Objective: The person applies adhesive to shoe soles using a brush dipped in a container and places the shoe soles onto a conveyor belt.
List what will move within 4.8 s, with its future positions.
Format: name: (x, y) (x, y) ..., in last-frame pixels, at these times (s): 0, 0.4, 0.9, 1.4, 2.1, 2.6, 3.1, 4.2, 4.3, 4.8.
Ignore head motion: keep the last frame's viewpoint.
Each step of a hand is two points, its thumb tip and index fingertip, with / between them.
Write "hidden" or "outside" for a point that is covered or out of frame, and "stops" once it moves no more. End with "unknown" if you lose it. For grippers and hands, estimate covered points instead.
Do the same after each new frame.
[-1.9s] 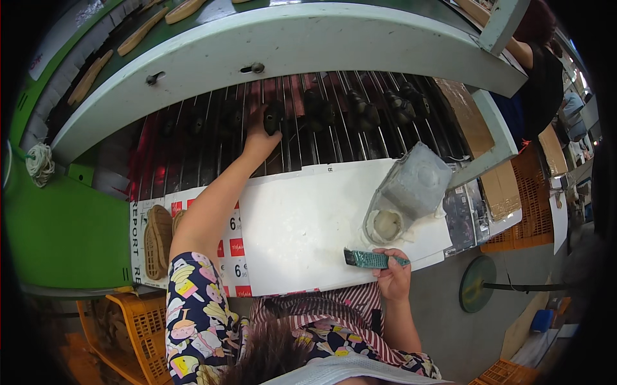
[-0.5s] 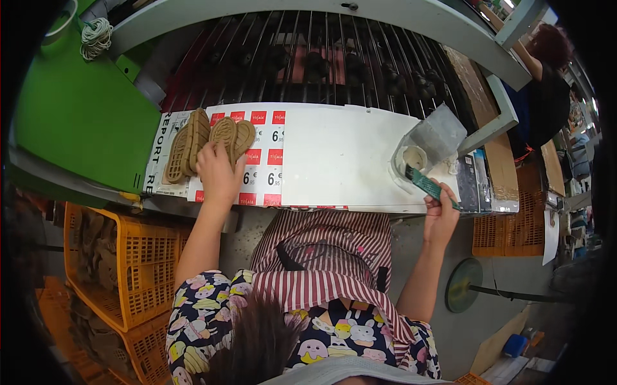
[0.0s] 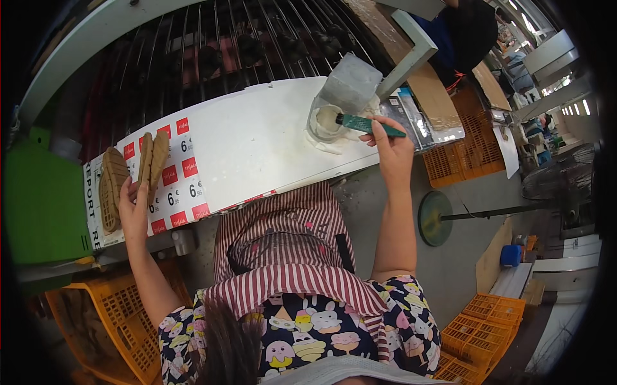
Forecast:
green glue brush: (369, 125) (362, 128) (361, 130) (351, 125) (346, 126) (353, 131) (350, 148) (267, 199) (266, 202) (278, 188)
tan rubber shoe sole: (145, 164) (183, 164) (176, 163) (147, 157) (216, 168) (224, 151) (248, 156) (254, 169) (253, 170) (255, 186)
tan rubber shoe sole: (158, 161) (202, 163) (189, 173) stops
left hand: (143, 184)/(132, 177) (189, 184)/(165, 165) (166, 180)/(154, 161) (142, 177)/(155, 156) (197, 168)/(224, 160) (231, 169)/(245, 139) (277, 165)/(242, 124) (275, 171)/(241, 141) (278, 173)/(245, 141) (293, 203)/(284, 163)
right hand: (374, 124)/(372, 118) (368, 126)/(366, 121) (365, 127)/(363, 122) (352, 122)/(353, 119) (343, 122)/(349, 125) (352, 124)/(354, 131) (357, 151)/(355, 145) (268, 211)/(269, 193) (266, 215)/(266, 196) (285, 196)/(279, 180)

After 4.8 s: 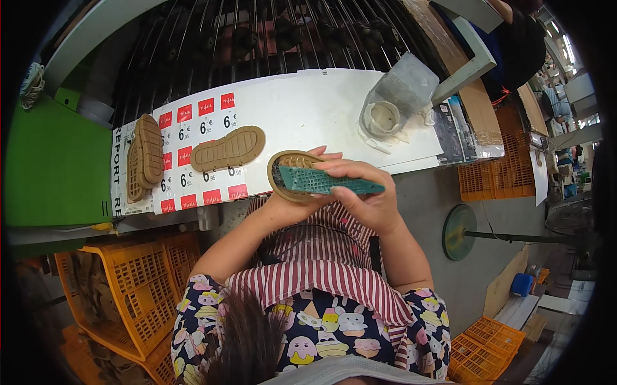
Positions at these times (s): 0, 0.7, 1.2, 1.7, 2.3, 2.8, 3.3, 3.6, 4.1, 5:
green glue brush: (326, 181) (334, 179) (356, 186) (349, 193) (361, 173) (359, 158) (366, 168) (380, 150) (364, 152) (371, 147)
tan rubber shoe sole: (304, 175) (316, 199) (302, 176) (312, 173) (312, 186) (315, 169) (304, 146) (305, 129) outside hidden
left hand: (334, 197)/(330, 154) (319, 236)/(337, 199) (301, 209)/(322, 165) (287, 170)/(316, 162) (288, 169)/(322, 180) (291, 163)/(320, 161) (279, 142)/(310, 143) (273, 132)/(306, 129) outside (219, 177)/(221, 139)
right hand: (332, 190)/(329, 172) (344, 169)/(333, 166) (368, 175)/(356, 172) (363, 182)/(350, 178) (375, 164)/(362, 161) (364, 165)/(358, 155) (375, 176)/(370, 166) (394, 153)/(386, 144) (376, 153)/(367, 146) (387, 148)/(380, 139)

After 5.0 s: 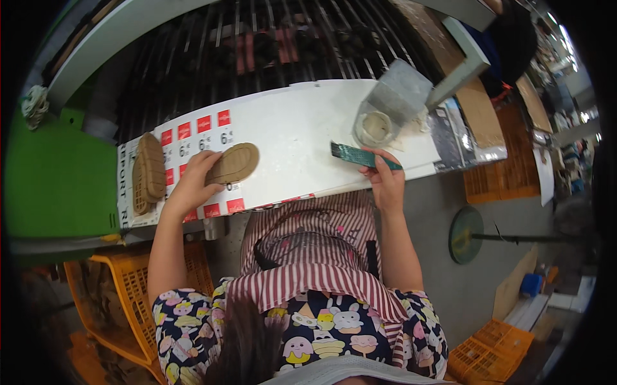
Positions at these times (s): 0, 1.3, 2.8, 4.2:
green glue brush: (363, 157) (398, 147) (295, 211) (339, 202)
tan rubber shoe sole: (228, 166) (276, 158) (292, 177) (297, 183)
left hand: (218, 190)/(218, 154) (305, 173)/(276, 129) (306, 181)/(290, 146) (281, 189)/(308, 168)
right hand: (379, 157)/(372, 148) (402, 146)/(401, 145) (297, 224)/(296, 205) (352, 197)/(340, 187)

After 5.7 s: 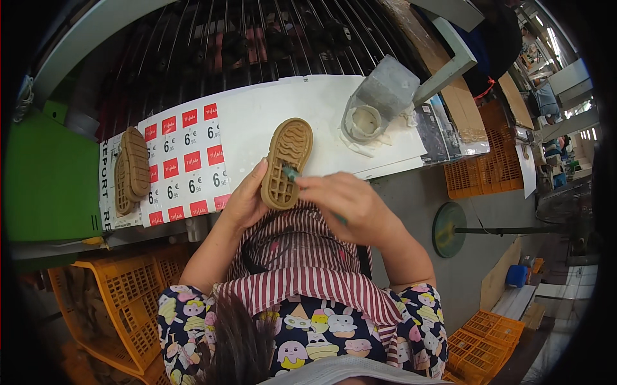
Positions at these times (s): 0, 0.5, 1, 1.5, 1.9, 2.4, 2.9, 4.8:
green glue brush: (310, 191) (363, 149) (335, 148) (330, 154) (331, 156) (341, 144) (342, 146) (389, 139)
tan rubber shoe sole: (286, 164) (262, 145) (287, 88) outside outside hidden hidden hidden
tan rubber shoe sole: (136, 164) (136, 164) (136, 164) (136, 164) (136, 164) (132, 158) (180, 146) (264, 149)
tan rubber shoe sole: hidden hidden hidden hidden hidden (125, 165) (167, 153) (203, 156)
left hand: (258, 158)/(287, 155) (237, 151)/(267, 143) (246, 99)/(285, 94) outside (394, 54)/(396, 51) (158, 160)/(134, 148) (174, 161)/(168, 147) (296, 162)/(264, 117)
right hand: (325, 203)/(309, 193) (373, 158)/(369, 144) (346, 152)/(338, 143) (340, 157)/(332, 147) (341, 158)/(333, 149) (356, 148)/(352, 138) (355, 149)/(351, 139) (390, 136)/(391, 137)

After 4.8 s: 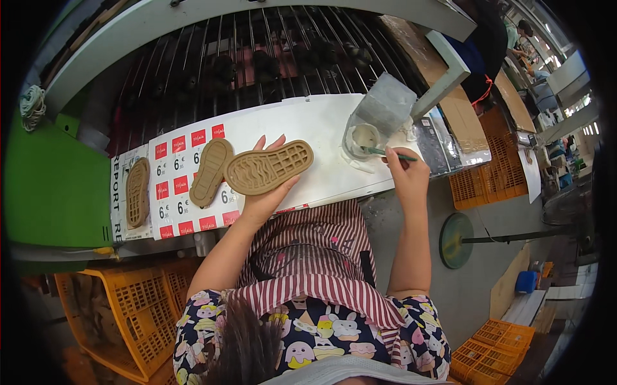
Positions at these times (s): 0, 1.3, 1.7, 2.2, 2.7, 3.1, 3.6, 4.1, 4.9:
green glue brush: (388, 154) (293, 209) (297, 208) (319, 196) (342, 202) (338, 208) (327, 206) (358, 154) (367, 161)
tan rubber shoe sole: (269, 167) (281, 183) (288, 189) (306, 214) (296, 202) (295, 196) (299, 214) (299, 189) (296, 158)
left hand: (299, 179)/(268, 136) (303, 185)/(271, 151) (314, 198)/(304, 163) (321, 246)/(326, 207) (302, 231)/(314, 185) (279, 196)/(304, 180) (288, 188)/(322, 198) (271, 181)/(306, 184) (255, 165)/(282, 160)
right hand: (388, 151)/(390, 152) (290, 221)/(294, 204) (299, 221)/(297, 201) (327, 192)/(316, 185) (353, 195)/(342, 189) (353, 198)/(339, 192) (335, 205)/(323, 204) (364, 157)/(357, 147) (377, 165)/(372, 155)

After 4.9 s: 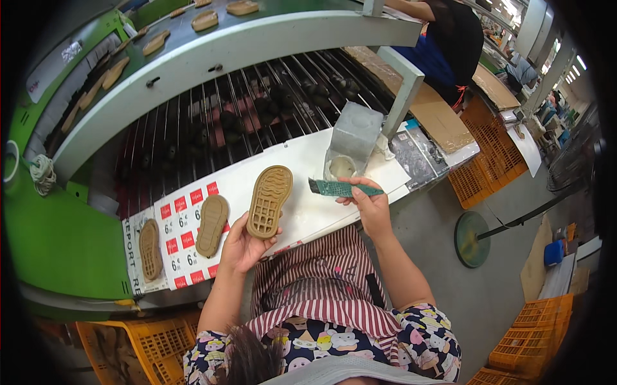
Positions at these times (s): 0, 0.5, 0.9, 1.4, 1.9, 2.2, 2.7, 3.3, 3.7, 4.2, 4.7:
green glue brush: (343, 189) (330, 193) (329, 201) (335, 195) (338, 191) (368, 173) (355, 170) (359, 186) (314, 217) (293, 237) (274, 256)
tan rubber shoe sole: (269, 201) (295, 102) outside hidden hidden hidden hidden hidden hidden hidden hidden
tan rubber shoe sole: (212, 225) (212, 225) (212, 225) (209, 226) (217, 221) (228, 212) (263, 220) (268, 220) (275, 228) (276, 231) (281, 229)
left hand: (244, 213)/(268, 204) (261, 113)/(297, 104) outside/(315, 11) (222, 199)/(211, 184) (221, 237)/(197, 219) (213, 232)/(225, 205) (276, 239)/(266, 202) (287, 223)/(251, 194) (295, 228)/(255, 200) (294, 232)/(251, 205) (287, 222)/(265, 204)
right hand: (353, 190)/(347, 182) (341, 193)/(335, 187) (338, 201)/(331, 195) (346, 194)/(339, 188) (353, 189)/(347, 182) (374, 170)/(370, 165) (351, 169)/(356, 167) (359, 190)/(361, 183) (314, 226)/(318, 211) (293, 247)/(294, 232) (275, 268)/(272, 251)

